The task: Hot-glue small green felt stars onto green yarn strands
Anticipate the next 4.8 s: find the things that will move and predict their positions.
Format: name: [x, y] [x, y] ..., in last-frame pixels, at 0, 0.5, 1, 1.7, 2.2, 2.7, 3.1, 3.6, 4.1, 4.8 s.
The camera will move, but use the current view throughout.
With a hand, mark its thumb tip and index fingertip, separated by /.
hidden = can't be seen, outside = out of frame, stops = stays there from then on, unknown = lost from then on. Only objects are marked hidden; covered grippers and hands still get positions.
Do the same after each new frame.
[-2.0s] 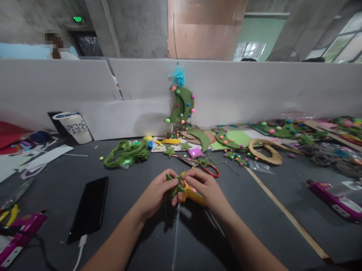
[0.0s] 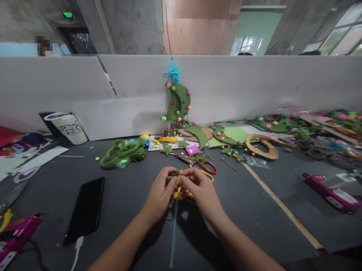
small green yarn-wrapped star: [174, 179] [174, 182] [172, 184] [172, 185] [172, 193] [169, 190] [176, 183] [174, 184] [173, 193] [175, 187]
left hand: [176, 178]/[179, 175] [177, 177]/[176, 177] [178, 180]/[176, 180] [176, 181]/[174, 181] [175, 188]/[179, 187] [174, 177]/[178, 185] [178, 180]/[176, 182] [176, 179]/[175, 181] [178, 184]/[180, 188] [170, 173]/[179, 177]
right hand: [180, 176]/[183, 178] [181, 178]/[182, 180] [184, 174]/[185, 179] [181, 182]/[180, 176] [179, 186]/[175, 182] [179, 186]/[178, 188] [181, 182]/[182, 185] [182, 181]/[183, 184] [181, 185]/[182, 188] [184, 180]/[184, 183]

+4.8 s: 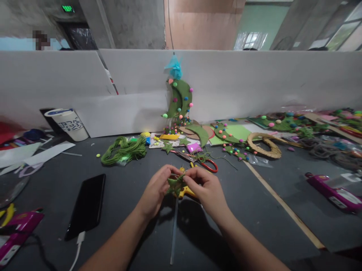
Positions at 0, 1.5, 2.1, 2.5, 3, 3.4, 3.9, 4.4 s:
left hand: [171, 171]/[179, 175] [177, 180]/[175, 182] [178, 180]/[176, 183] [179, 181]/[178, 184] [178, 178]/[177, 180] [179, 176]/[179, 170] [177, 179]/[181, 178] [182, 178]/[183, 178]

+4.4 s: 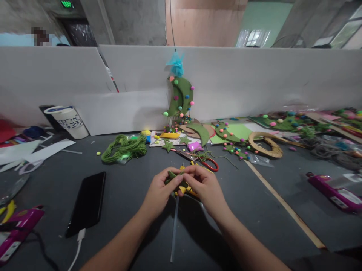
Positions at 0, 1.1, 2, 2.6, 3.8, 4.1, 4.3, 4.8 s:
small green yarn-wrapped star: [175, 178] [175, 182] [176, 180] [178, 182] [179, 181] [177, 186] [180, 180] [178, 178]

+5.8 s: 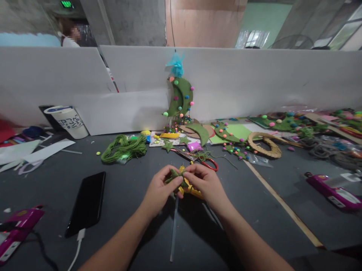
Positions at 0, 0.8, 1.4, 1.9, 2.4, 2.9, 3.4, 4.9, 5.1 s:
small green yarn-wrapped star: [176, 178] [178, 187] [178, 178] [179, 182] [178, 176] stops

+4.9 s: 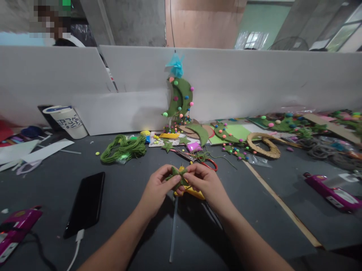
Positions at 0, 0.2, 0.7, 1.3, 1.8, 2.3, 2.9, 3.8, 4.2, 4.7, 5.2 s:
left hand: [181, 176]/[181, 175] [180, 175]/[178, 175] [182, 177]/[184, 177] [181, 176]/[182, 177] [181, 176]/[182, 178] [179, 172]/[184, 175] [180, 174]/[181, 176] [180, 174]/[181, 176] [179, 174]/[180, 177] [184, 176]/[188, 181] [179, 174]/[180, 174]

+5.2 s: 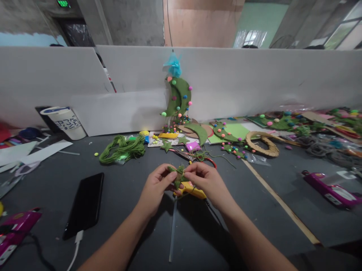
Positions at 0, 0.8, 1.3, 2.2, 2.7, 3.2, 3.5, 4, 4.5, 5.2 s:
small green yarn-wrapped star: [179, 176] [180, 183] [180, 176] [180, 182] [180, 177] [180, 182] [178, 182] [178, 177] [178, 177] [181, 190]
left hand: [177, 174]/[178, 174] [181, 175]/[187, 182] [180, 177]/[180, 177] [179, 173]/[184, 178] [181, 177]/[180, 175] [180, 178]/[183, 172] [179, 174]/[185, 175] [180, 177]/[181, 178] [179, 175]/[179, 177] [186, 190]/[184, 195]
right hand: [184, 175]/[186, 175] [185, 177]/[185, 179] [184, 175]/[188, 175] [186, 177]/[189, 180] [185, 176]/[183, 177] [185, 177]/[185, 177] [185, 175]/[186, 178] [184, 175]/[187, 175] [185, 177]/[184, 179] [186, 183]/[187, 189]

